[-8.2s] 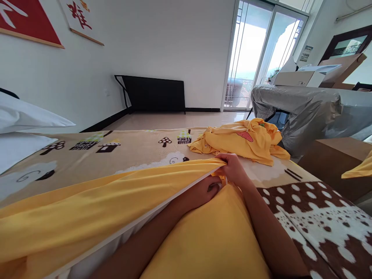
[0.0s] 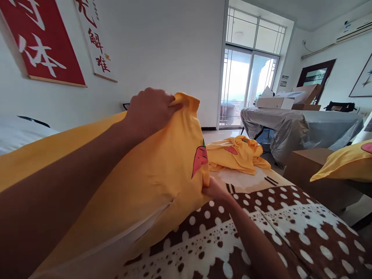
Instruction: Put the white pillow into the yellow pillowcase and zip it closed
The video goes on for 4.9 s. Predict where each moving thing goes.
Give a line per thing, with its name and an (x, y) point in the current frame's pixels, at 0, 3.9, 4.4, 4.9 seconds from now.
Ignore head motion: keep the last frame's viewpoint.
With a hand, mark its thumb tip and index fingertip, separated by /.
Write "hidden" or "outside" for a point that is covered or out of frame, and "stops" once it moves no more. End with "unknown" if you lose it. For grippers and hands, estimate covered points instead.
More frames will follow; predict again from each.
yellow pillowcase: (137, 182) (141, 168) (122, 196) (123, 192)
white pillow: (119, 243) (170, 209) (162, 215) (153, 222)
left hand: (182, 107)/(165, 113) (159, 191)/(172, 180) (187, 205)/(192, 201) (206, 223)/(208, 217)
right hand: (201, 191)/(195, 189) (194, 209)/(199, 210) unknown

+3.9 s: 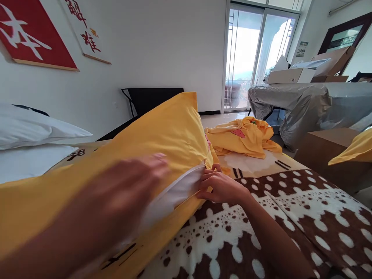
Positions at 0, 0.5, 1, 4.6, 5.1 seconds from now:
yellow pillowcase: (134, 155) (118, 185) (115, 182) (140, 181) (139, 181)
white pillow: (171, 198) (163, 204) (153, 211) hidden (169, 211)
left hand: (150, 183)/(167, 170) (191, 192)/(197, 187) (211, 213)/(214, 205) unknown

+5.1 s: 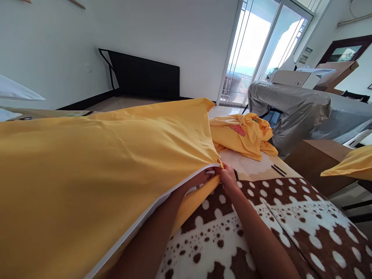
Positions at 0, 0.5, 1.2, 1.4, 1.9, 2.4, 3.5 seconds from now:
yellow pillowcase: (105, 177) (100, 179) (97, 181) (94, 185) (97, 181) stops
white pillow: (145, 219) hidden hidden hidden (154, 213) (160, 211) (161, 211)
right hand: (214, 166)/(213, 167) (216, 165)/(214, 170) (216, 169)/(213, 169) (216, 168)/(215, 171) (218, 170)/(216, 172) (218, 173)/(217, 175) (215, 169)/(213, 172)

